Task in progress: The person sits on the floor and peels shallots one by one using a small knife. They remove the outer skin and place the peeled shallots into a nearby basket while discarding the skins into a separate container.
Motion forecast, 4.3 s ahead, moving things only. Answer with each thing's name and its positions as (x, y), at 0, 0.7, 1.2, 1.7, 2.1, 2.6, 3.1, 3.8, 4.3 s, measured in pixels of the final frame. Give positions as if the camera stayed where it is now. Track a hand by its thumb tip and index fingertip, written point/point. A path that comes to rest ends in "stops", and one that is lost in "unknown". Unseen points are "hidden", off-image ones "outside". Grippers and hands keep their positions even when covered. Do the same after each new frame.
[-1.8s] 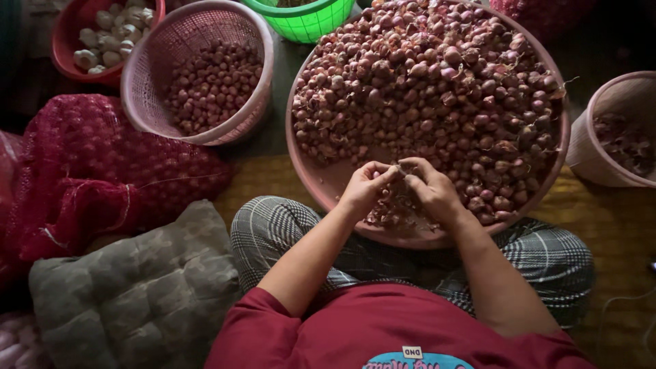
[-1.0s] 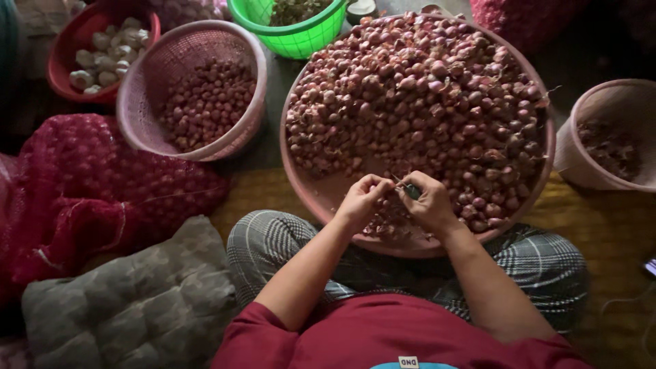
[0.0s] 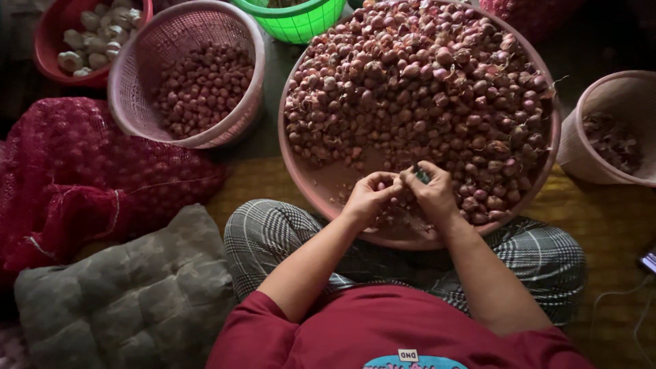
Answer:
small teal-handled knife: (420, 175) (431, 167) (424, 171) (410, 170) (403, 178) (409, 184) (427, 171) (424, 174) (400, 189)
small purple shallot: hidden hidden hidden (394, 169) (390, 172) (394, 176) (392, 176) (390, 177) (384, 178)
left hand: (398, 185)/(399, 179) (359, 152)/(355, 157) (365, 163)/(367, 158) (390, 172)/(389, 168) (389, 173)/(386, 167) (392, 179)/(393, 177) (389, 178)/(390, 171) (383, 173)/(390, 177) (378, 171)/(381, 170)
right hand: (404, 172)/(405, 178) (415, 166)/(419, 158) (407, 171)/(408, 164) (408, 176)/(404, 162) (402, 178)/(397, 165) (394, 189)/(395, 175) (410, 171)/(410, 169) (407, 174)/(408, 168) (388, 192)/(386, 174)

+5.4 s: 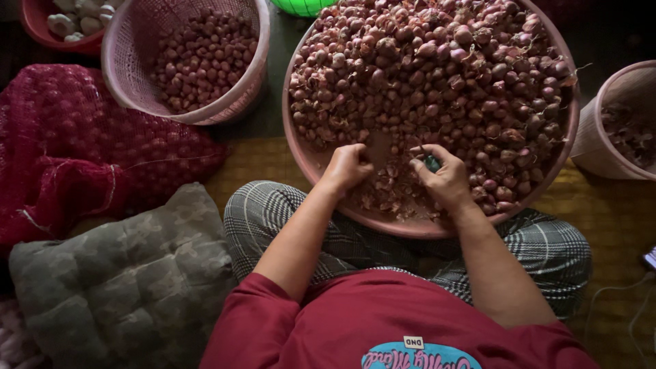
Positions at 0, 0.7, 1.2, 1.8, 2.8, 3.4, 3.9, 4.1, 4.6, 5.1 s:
small teal-handled knife: (429, 161) (424, 170) (439, 155) (428, 164) (411, 160) (428, 162) (450, 160) (450, 162) (450, 157) (452, 155)
left hand: (373, 168)/(372, 158) (383, 150)/(382, 143) (403, 159)/(403, 150) (406, 170)/(404, 163) (405, 165)/(402, 158) (376, 123)/(369, 120) (384, 161)/(391, 162) (392, 173)/(392, 166) (405, 194)/(410, 188) (424, 173)/(424, 167)
right hand: (414, 163)/(413, 151) (408, 175)/(407, 160) (419, 160)/(419, 149) (413, 161)/(413, 164) (414, 158)/(410, 156) (428, 149)/(422, 149) (455, 140)/(445, 136) (453, 143)/(446, 138) (437, 151)/(435, 147) (433, 155)/(435, 146)

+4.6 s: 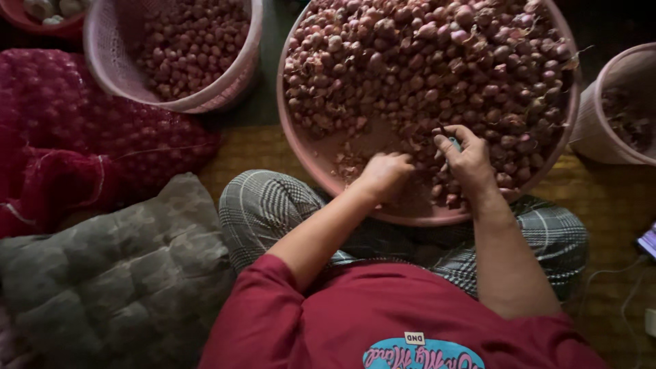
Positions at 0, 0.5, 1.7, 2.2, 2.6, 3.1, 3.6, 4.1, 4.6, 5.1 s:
small teal-handled knife: (451, 142) (453, 141) (449, 146) (427, 149) (433, 148) (417, 150) (412, 150) (413, 153) (425, 156) (432, 151)
left hand: (405, 180)/(410, 174) (424, 159)/(423, 153) (388, 144)/(397, 137) (411, 143)/(409, 145) (406, 147)/(406, 148) (401, 148)/(402, 140) (398, 145)/(396, 143) (400, 152)/(396, 150) (399, 154)/(403, 157) (401, 156)/(407, 158)
right hand: (438, 137)/(435, 133) (434, 141)/(436, 131) (453, 131)/(443, 123) (413, 155)/(414, 139) (416, 149)/(415, 149) (418, 151)/(409, 141) (416, 155)/(407, 142) (409, 154)/(404, 148) (410, 156)/(409, 150) (415, 151)/(419, 127)

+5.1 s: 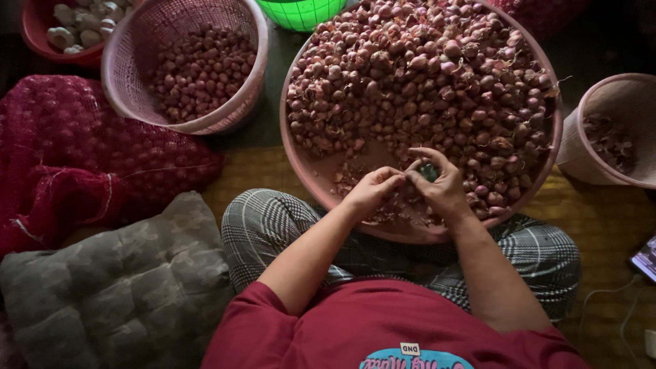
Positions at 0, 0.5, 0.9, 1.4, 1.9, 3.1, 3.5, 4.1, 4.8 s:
small teal-handled knife: (426, 171) (417, 178) (422, 172) (419, 175) (414, 176) (404, 169) (405, 164) (424, 167) (414, 170)
small purple shallot: (403, 175) (379, 171) (376, 173) (373, 174) hidden hidden hidden hidden hidden
left hand: (397, 177)/(403, 178) (370, 154)/(381, 166) (369, 158)/(377, 174) (369, 155)/(375, 167) (351, 146)/(355, 144) (387, 162)/(385, 162) (395, 162)/(391, 161) (406, 173)/(403, 162) (397, 171)/(400, 162)
right hand: (410, 172)/(413, 149) (399, 182)/(400, 162) (405, 176)/(406, 161) (400, 180)/(402, 161) (398, 178)/(402, 161) (402, 172)/(400, 159) (405, 167)/(400, 162) (410, 163)/(406, 166) (413, 171)/(403, 160)

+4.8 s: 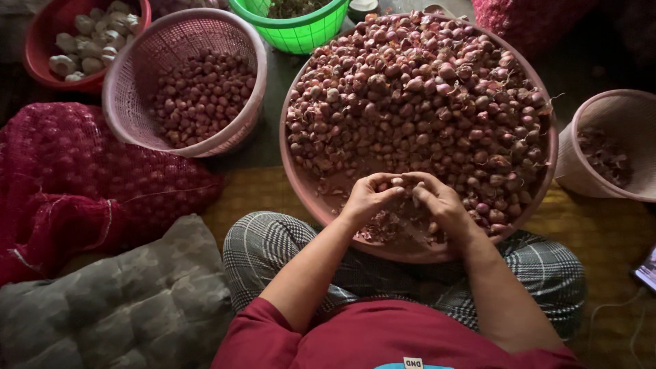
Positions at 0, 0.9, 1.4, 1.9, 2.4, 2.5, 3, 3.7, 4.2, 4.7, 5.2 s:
small teal-handled knife: (416, 189) (424, 191) (409, 198) (436, 189) (422, 227) (424, 218) (419, 206) (418, 206) (436, 195) (415, 190) (407, 193)
left hand: (399, 189)/(401, 179) (396, 182)/(401, 179) (389, 188)/(387, 191) (388, 187)/(391, 184) (387, 188)/(387, 194) (397, 203)/(400, 201) (404, 200)/(406, 196) (410, 203)/(411, 198) (411, 201)/(416, 190) (403, 188)/(406, 183) (402, 190)/(405, 181)
right hand: (415, 189)/(405, 178) (409, 196)/(410, 184) (396, 198)/(401, 196) (423, 187)/(425, 176) (424, 233)/(423, 221) (414, 221)/(420, 214) (418, 203)/(416, 189) (419, 200)/(414, 195) (416, 194)/(416, 191) (417, 196)/(413, 178) (416, 198)/(407, 183)

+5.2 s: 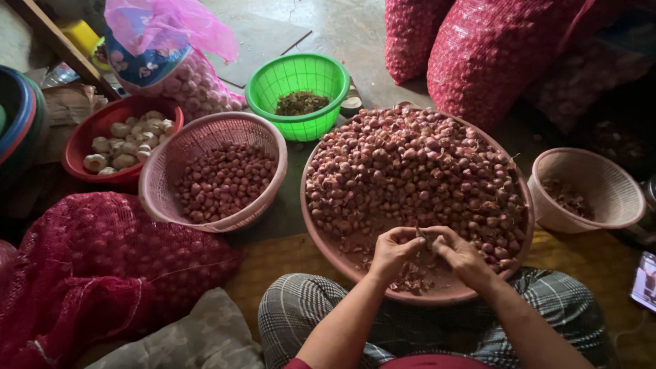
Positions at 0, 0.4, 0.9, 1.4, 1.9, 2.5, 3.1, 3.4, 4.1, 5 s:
small teal-handled knife: (426, 241) (432, 246) (423, 243) (441, 254) (432, 244) (435, 245) (439, 252) (431, 246) (447, 253) (447, 248)
left hand: (422, 239)/(422, 232) (418, 239)/(412, 236) (417, 242)/(410, 235) (414, 236)/(413, 231) (412, 237)/(413, 230) (415, 240)/(412, 231) (413, 242)/(415, 231) (415, 242)/(412, 236) (352, 187)/(337, 183) (396, 260)/(398, 253)
right hand: (436, 244)/(425, 232) (437, 244)/(425, 236) (428, 246)/(416, 234) (440, 238)/(427, 229) (433, 243)/(421, 232) (434, 246)/(424, 233) (440, 246)/(428, 230) (436, 250)/(425, 238) (445, 238)/(434, 232) (441, 252)/(444, 241)

